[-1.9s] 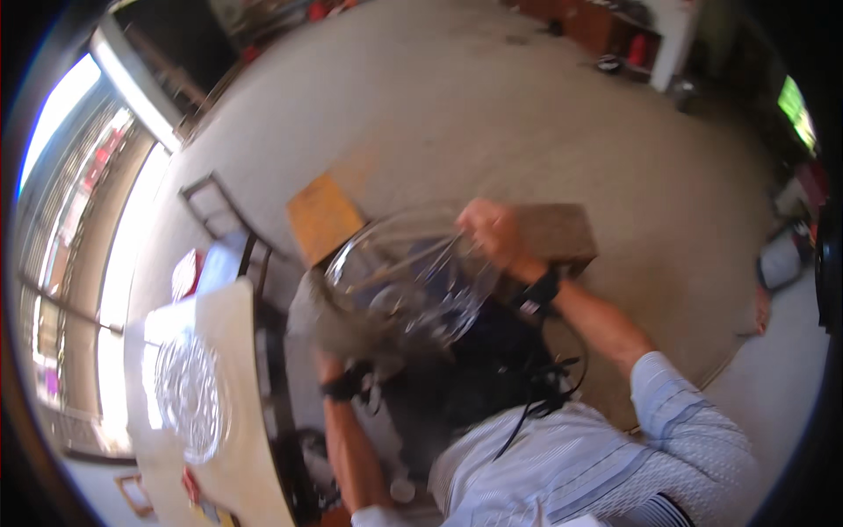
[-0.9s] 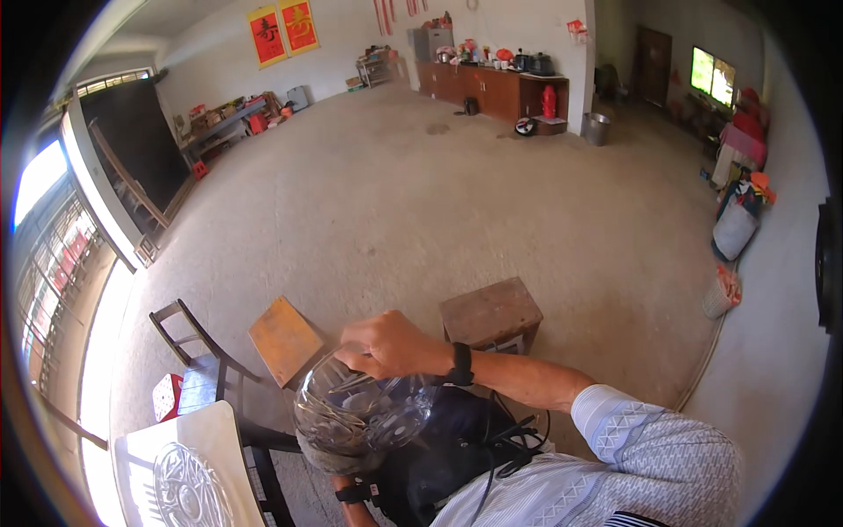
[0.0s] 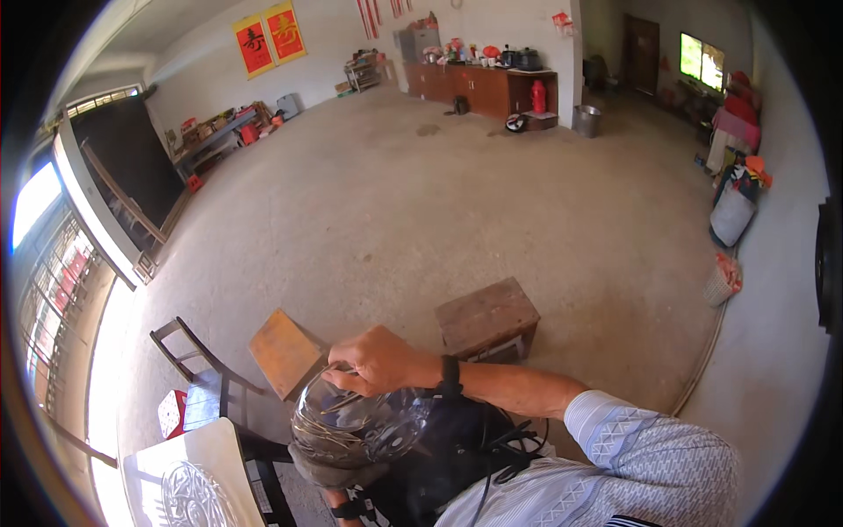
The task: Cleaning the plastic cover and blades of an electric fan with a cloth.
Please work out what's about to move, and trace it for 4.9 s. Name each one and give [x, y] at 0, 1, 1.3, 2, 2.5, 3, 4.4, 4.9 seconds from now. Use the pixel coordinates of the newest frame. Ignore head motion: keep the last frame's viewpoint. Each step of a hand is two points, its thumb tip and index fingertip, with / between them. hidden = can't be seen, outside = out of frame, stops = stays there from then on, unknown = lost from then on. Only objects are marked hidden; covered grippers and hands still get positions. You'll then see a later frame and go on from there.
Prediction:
clear patterned deep bowl: [360, 412] [353, 420] [365, 418] [405, 434] [396, 426] [398, 426] [390, 406] [385, 415]
grey cloth with yellow patch: [329, 461] [354, 466] [348, 458] [334, 459] [305, 469] hidden [375, 419] [364, 461]
left hand: [327, 445]/[302, 435] [362, 471]/[349, 460] [366, 466]/[354, 456] [342, 470]/[325, 456] [300, 452]/[275, 435] unknown
right hand: [331, 376]/[341, 366] [335, 364]/[341, 359] [372, 360]/[371, 354] [450, 474]/[456, 448] [447, 443]/[448, 423] [437, 381]/[435, 384] [425, 365]/[414, 358] [420, 375]/[411, 365]

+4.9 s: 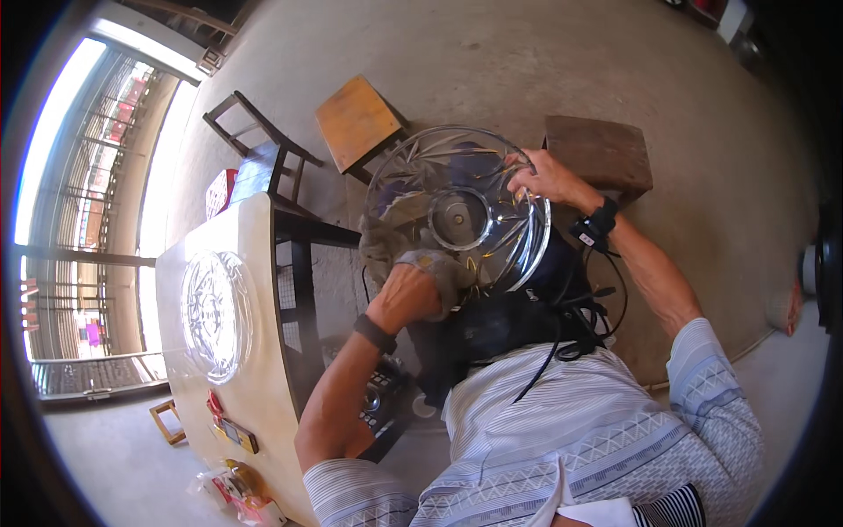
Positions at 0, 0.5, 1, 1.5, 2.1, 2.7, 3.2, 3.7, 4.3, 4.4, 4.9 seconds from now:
clear patterned deep bowl: [457, 215] [459, 216] [461, 201] [458, 216] [465, 211] [458, 219] [455, 219] [538, 152] [588, 158] stops
grey cloth with yellow patch: [415, 263] [385, 176] [441, 213] [394, 236] [387, 238] [403, 252] [396, 242] [445, 178] [504, 152] [503, 154] [514, 154]
left hand: [441, 287]/[452, 268] [407, 199]/[409, 190] [485, 247]/[499, 222] [429, 283]/[431, 269] [360, 249]/[364, 239] [373, 279]/[380, 270] [390, 263]/[389, 254] [457, 162]/[453, 158] [526, 150]/[515, 144] [527, 149]/[518, 145] [529, 151]/[524, 149]
right hand: [515, 182]/[507, 166] [522, 178]/[508, 167] [521, 179]/[507, 170] [519, 180]/[507, 167] [523, 174]/[512, 167] [516, 183]/[506, 178] [522, 190]/[511, 183] [609, 147]/[600, 142] [644, 169]/[641, 169] stops

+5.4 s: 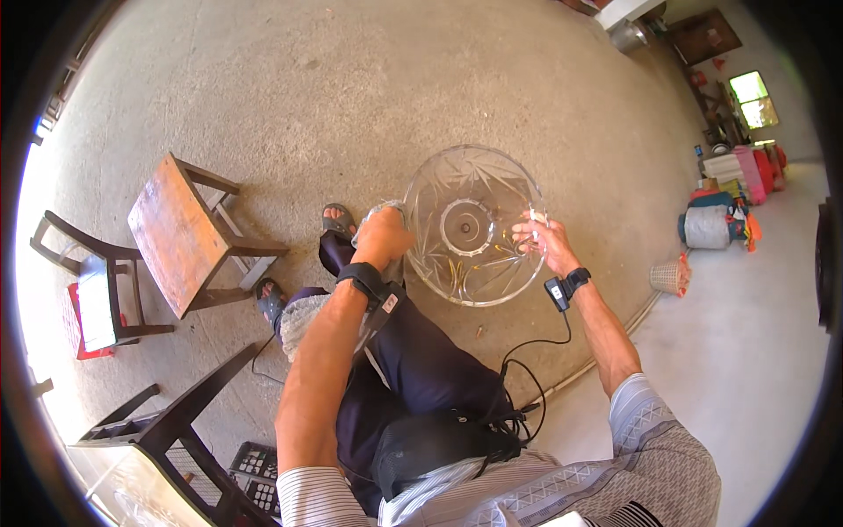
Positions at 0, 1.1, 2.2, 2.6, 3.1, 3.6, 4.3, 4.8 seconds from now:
clear patterned deep bowl: [470, 225] [483, 240] stops
clear patterned flat plate: [142, 509] [142, 509] [142, 509] [161, 508] [161, 510] [150, 495] [276, 437] [335, 409]
grey cloth with yellow patch: [379, 237] [356, 237] [365, 404] [454, 104] [447, 163] [473, 207] [585, 294] [452, 412]
left hand: [402, 235]/[395, 228] [371, 210]/[362, 227] outside outside outside outside [278, 515]/[247, 488] [306, 469]/[287, 444]
right hand: [532, 220]/[524, 214] [558, 221]/[555, 214] [670, 341]/[466, 305] [708, 66]/outside [598, 112]/[526, 60] [618, 146]/[552, 93] [745, 249]/[744, 208] unknown

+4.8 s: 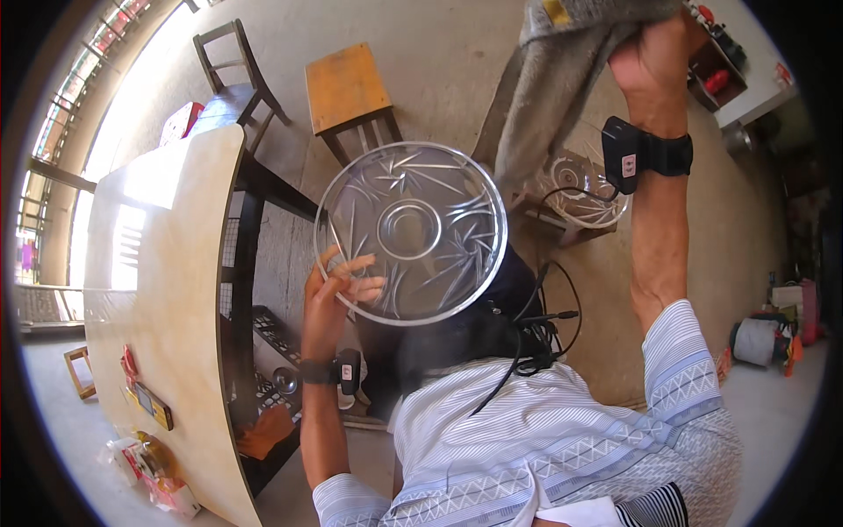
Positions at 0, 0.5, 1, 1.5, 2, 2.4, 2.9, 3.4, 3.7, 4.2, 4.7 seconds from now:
clear patterned flat plate: [410, 232] [419, 215] stops
grey cloth with yellow patch: [560, 59] [440, 188] [397, 186] [418, 203] [409, 169] [400, 175] [410, 196] [414, 202] [394, 176] [398, 181] [403, 203]
left hand: [341, 272]/[341, 246] [362, 250]/[355, 224] [353, 242]/[355, 224] [361, 241]/[358, 224] [358, 235]/[363, 225] [345, 231]/[363, 225] [345, 229]/[357, 223] [343, 230]/[360, 224] [338, 232]/[361, 226] [327, 230]/[367, 223] [322, 228]/[361, 219]
right hand: [642, 11]/outside [480, 214]/[456, 200] [395, 244]/[381, 221] [426, 252]/[421, 234] [395, 209]/[383, 183] [381, 215]/[377, 197] [403, 245]/[384, 230] [405, 256]/[387, 239] [377, 213]/[368, 200] [371, 229]/[364, 213] [395, 251]/[373, 239]

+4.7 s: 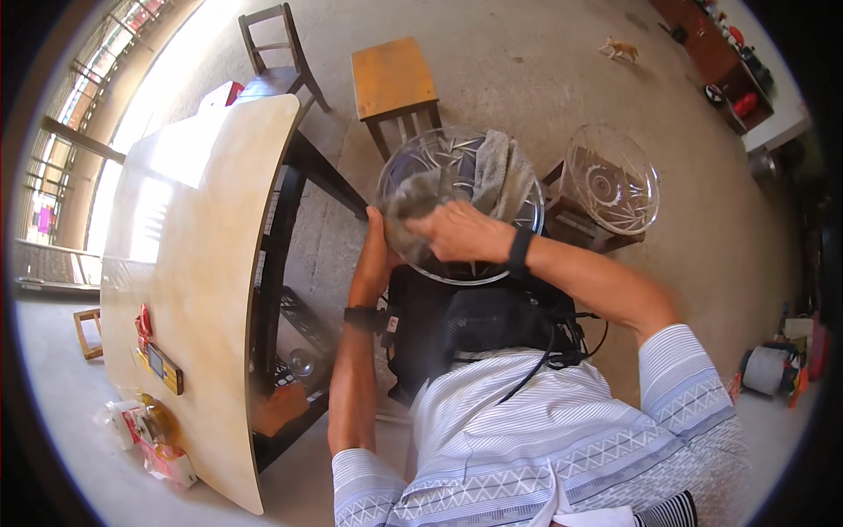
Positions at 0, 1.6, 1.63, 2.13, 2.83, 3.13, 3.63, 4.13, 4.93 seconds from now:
grey cloth with yellow patch: [448, 191] [455, 179] [458, 190] [467, 192] [454, 218] [488, 164] [449, 168] [441, 187] [455, 143]
left hand: [367, 207]/[404, 204] [397, 224]/[394, 211] [399, 223]/[395, 210] [397, 225]/[394, 208] [395, 225]/[389, 209] [398, 223]/[395, 207] [395, 224]/[393, 209] [386, 212]/[399, 208] [406, 233]/[397, 209]
right hand: [437, 237]/[416, 223] [453, 209]/[438, 195] [463, 221]/[446, 207] [469, 234]/[450, 216] [467, 258]/[434, 240] [499, 198]/[480, 179] [462, 206]/[440, 188] [443, 216]/[418, 198] [460, 169]/[454, 155]

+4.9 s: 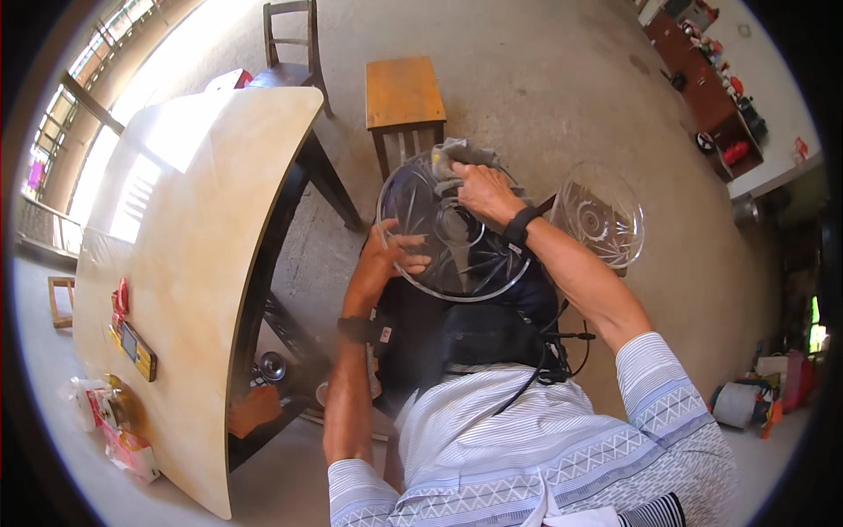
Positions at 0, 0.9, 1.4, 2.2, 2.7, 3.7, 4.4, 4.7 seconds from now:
grey cloth with yellow patch: [458, 165] [475, 217] [460, 194] [452, 195] [480, 171] [467, 163] [464, 243] [444, 221]
left hand: [402, 246]/[394, 222] [402, 237]/[394, 222] [400, 236]/[392, 222] [397, 239]/[387, 223] [399, 237]/[390, 221] [391, 234]/[390, 220] [364, 217]/[393, 219] [361, 217]/[393, 219]
right hand: [459, 190]/[455, 176] [480, 248]/[461, 227] [461, 223]/[448, 208] [413, 219]/[408, 206] [480, 193]/[483, 188] [469, 189]/[465, 176] [478, 282]/[443, 280] [429, 262]/[402, 252]

